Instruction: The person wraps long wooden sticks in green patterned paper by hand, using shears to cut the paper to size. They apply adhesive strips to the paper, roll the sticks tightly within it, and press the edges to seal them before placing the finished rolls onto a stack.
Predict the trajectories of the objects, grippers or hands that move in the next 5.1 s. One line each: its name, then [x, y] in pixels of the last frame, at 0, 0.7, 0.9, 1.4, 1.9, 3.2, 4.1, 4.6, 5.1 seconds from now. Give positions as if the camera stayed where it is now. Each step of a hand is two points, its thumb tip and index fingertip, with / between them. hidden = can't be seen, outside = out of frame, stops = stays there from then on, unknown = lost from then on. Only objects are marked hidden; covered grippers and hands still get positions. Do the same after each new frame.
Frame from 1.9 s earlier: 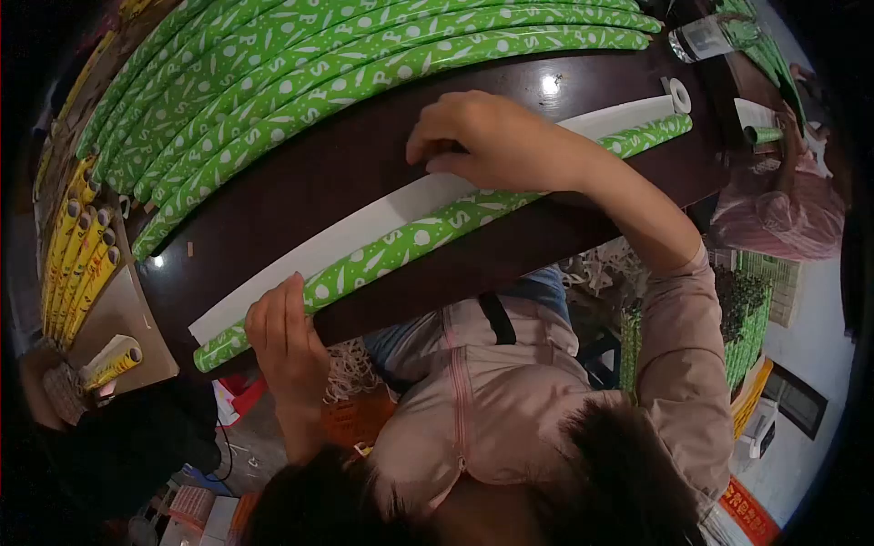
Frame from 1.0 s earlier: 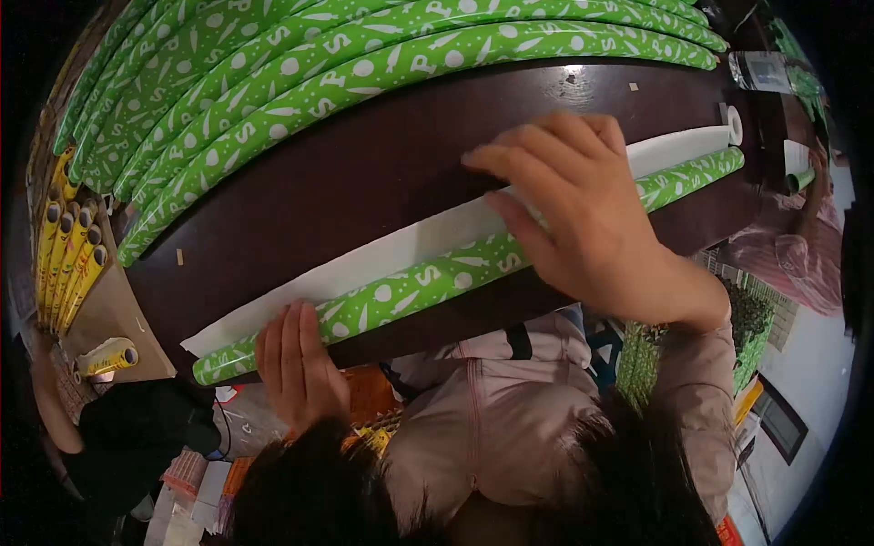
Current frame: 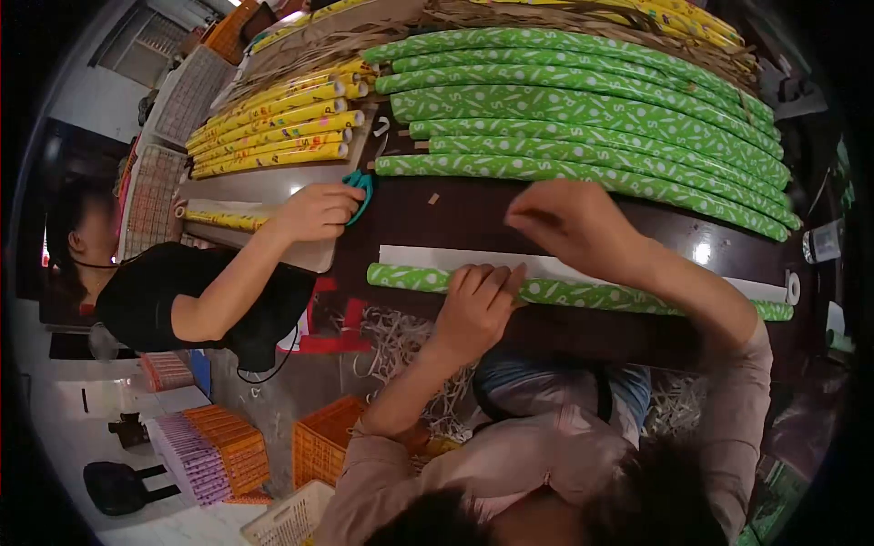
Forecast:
green patterned paper roll: [584, 293] [659, 301] [632, 296] [569, 300] [641, 304] [601, 304] stops
teal-handled shears: [359, 186] [382, 182] [389, 189] [637, 250] [748, 293] [661, 284] [656, 294] [653, 295] [669, 289]
left hand: [514, 304]/[521, 267] [501, 304]/[512, 289] [508, 300]/[517, 286] [500, 296]/[519, 269] stops
right hand: [516, 226]/[516, 215] [356, 223]/[358, 218] [359, 217]/[362, 209] [588, 278]/[568, 247] [763, 357]/[723, 326] [702, 296]/[671, 348] [686, 321]/[660, 347] [666, 323]/[665, 354] [683, 318]/[678, 340]

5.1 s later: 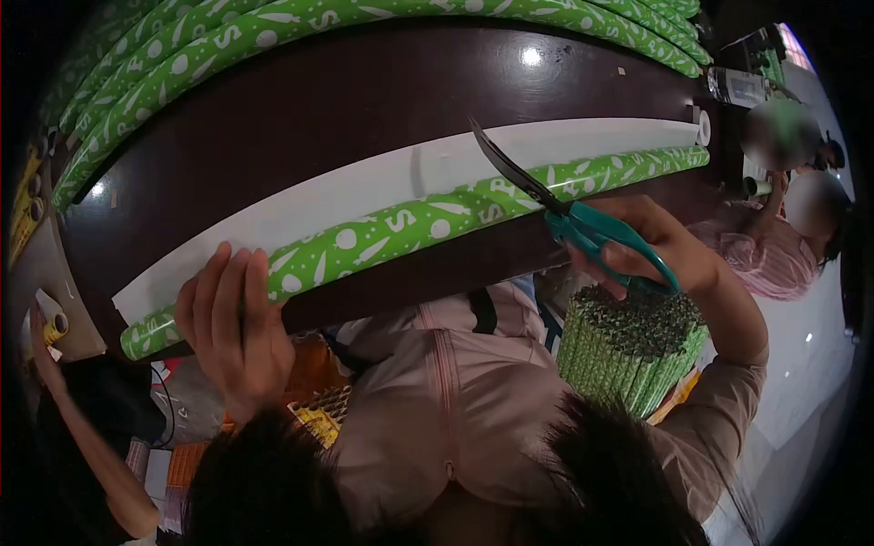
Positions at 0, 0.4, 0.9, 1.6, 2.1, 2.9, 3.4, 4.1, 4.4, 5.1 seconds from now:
green patterned paper roll: [415, 221] [417, 220] [488, 199] [490, 196] [488, 198] [485, 187] [488, 194] [412, 226] stops
teal-handled shears: [564, 214] [566, 219] [647, 195] [633, 196] [631, 196] [618, 191] [661, 174] [544, 215] [544, 214] [538, 220]
left hand: [266, 289]/[259, 251] [268, 288]/[259, 254] [260, 284]/[253, 256] [257, 294]/[249, 252] [252, 295]/[248, 252] [253, 276]/[239, 244] [265, 286]/[250, 254] [259, 292]/[258, 260] stops
right hand: [594, 250]/[581, 266] [634, 269]/[578, 269] [720, 218]/[649, 247] [686, 201]/[654, 248] [686, 208]/[645, 241] [665, 211]/[650, 247] [726, 223]/[653, 216] [595, 214]/[594, 275] [584, 223]/[590, 266] [585, 242]/[584, 273]

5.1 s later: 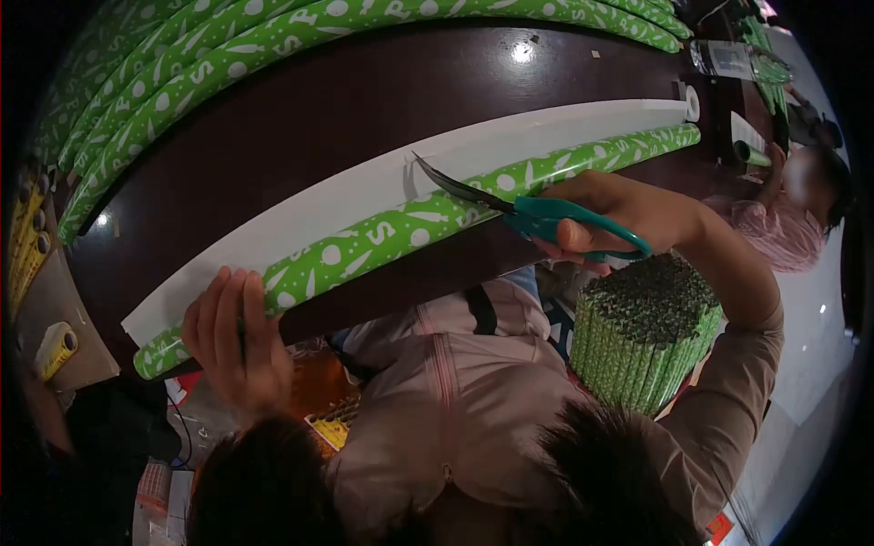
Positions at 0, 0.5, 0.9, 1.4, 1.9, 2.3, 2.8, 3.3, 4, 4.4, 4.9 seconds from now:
green patterned paper roll: [399, 228] [398, 228] [397, 226] [333, 258] [317, 272] [402, 230] [415, 231] [420, 233] [401, 236] [417, 228] [421, 227]
teal-handled shears: [520, 213] [516, 213] [527, 205] [396, 103] [59, 308] [58, 296] stops
left hand: [261, 307]/[253, 273] [264, 302]/[252, 275] [262, 300]/[251, 275] [264, 303]/[250, 274] [266, 317]/[247, 286] [260, 311]/[255, 283] [272, 325]/[258, 295] [265, 329]/[252, 305] [278, 319]/[258, 292] [254, 297]/[251, 289] [338, 204]/[329, 157]
right hand: [557, 230]/[573, 262] [557, 231]/[567, 266] [582, 224]/[572, 261] [452, 155]/[409, 56] [34, 316]/[28, 296] [471, 153]/[461, 117] [502, 209]/[473, 190] [497, 212]/[478, 199] [458, 203]/[451, 191] [440, 163]/[433, 152] [446, 169]/[438, 156]

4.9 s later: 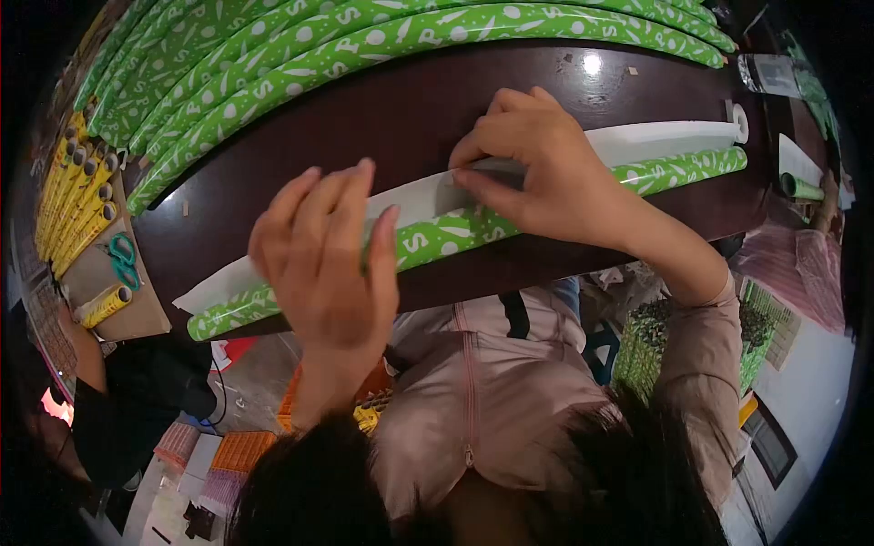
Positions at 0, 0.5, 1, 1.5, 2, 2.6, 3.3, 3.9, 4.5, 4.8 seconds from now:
left hand: [375, 208]/[367, 168] [425, 187]/[423, 185] [421, 191]/[421, 191] [416, 197]/[419, 196] [423, 209]/[427, 201] [427, 207]/[430, 206] [434, 207]/[425, 209] [427, 208]/[431, 210] [423, 211]/[428, 209] [429, 195]/[424, 175]
right hand: [474, 183]/[467, 171] [479, 191]/[478, 174] [480, 194]/[461, 179] [485, 198]/[483, 187] [493, 195]/[483, 171] [496, 211]/[472, 185] [499, 220]/[483, 192] [502, 216]/[482, 194] [487, 217]/[506, 201] [470, 251]/[490, 219]

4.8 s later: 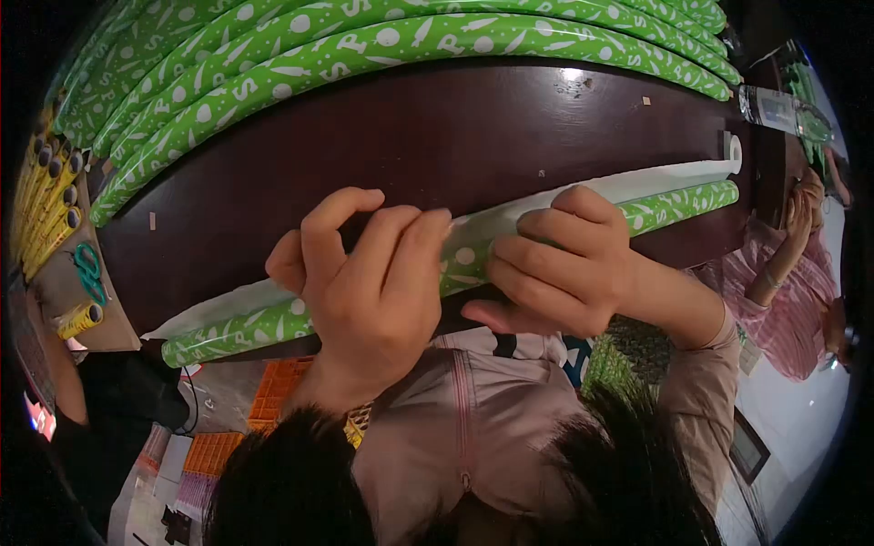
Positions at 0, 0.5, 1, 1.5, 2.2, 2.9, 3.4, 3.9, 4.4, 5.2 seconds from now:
green patterned paper roll: [462, 265] [449, 275] [389, 287] [354, 299] [323, 299] [298, 305] [280, 314] [285, 314] [309, 301] [306, 311]
left hand: [436, 230]/[432, 208] [437, 291]/[412, 241] [312, 315]/[312, 280] [323, 326]/[318, 290] [164, 334]/[139, 335] [160, 327]/[141, 315] [161, 328]/[126, 320] [160, 326]/[123, 325] [156, 329]/[123, 325] [163, 326]/[119, 326]
right hand: [476, 291]/[503, 262] [471, 282]/[483, 255] [456, 289]/[471, 259] [192, 295]/[192, 264] [155, 316]/[146, 307] [157, 336]/[156, 325] [158, 330]/[160, 321] [156, 325]/[157, 317] [147, 322]/[152, 308] [164, 329]/[166, 309]

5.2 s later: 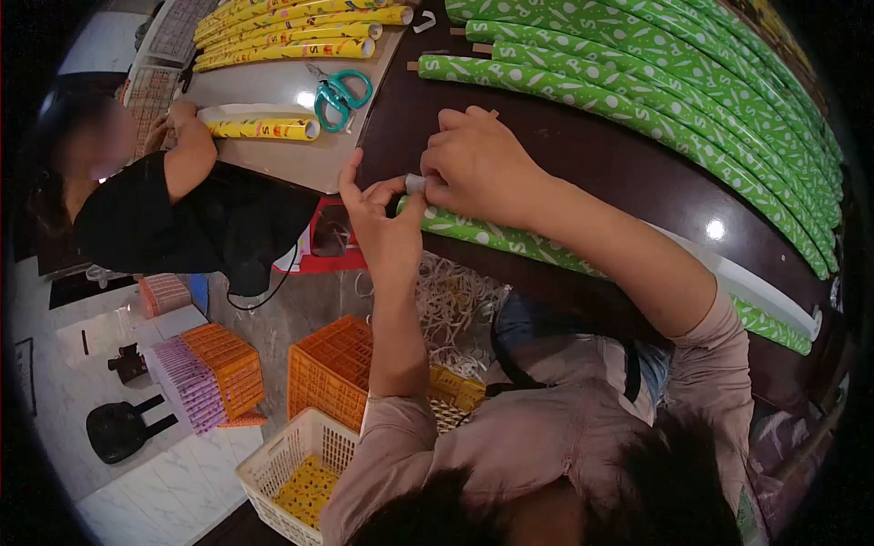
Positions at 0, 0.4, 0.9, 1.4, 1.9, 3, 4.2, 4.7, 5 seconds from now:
green patterned paper roll: [580, 265] [568, 263] [599, 214] [588, 261] [592, 262] [547, 258] [592, 258] [638, 270] [653, 277]
white tape backing strip: hidden hidden hidden hidden hidden hidden [458, 161] [779, 311] [777, 350]
left hand: [423, 189]/[361, 153] [424, 188]/[364, 155] [424, 190]/[363, 156] [419, 189]/[362, 156] [411, 177]/[361, 151] [406, 187]/[335, 159] [498, 255]/[512, 216] [485, 242]/[512, 212] [484, 242]/[516, 212]
right hand: [430, 191]/[444, 179] [428, 193]/[442, 184] [438, 189]/[440, 183] [436, 176]/[442, 163] [437, 186]/[435, 161] [422, 190]/[432, 181] [456, 136]/[479, 137] [832, 350]/[837, 346] unknown

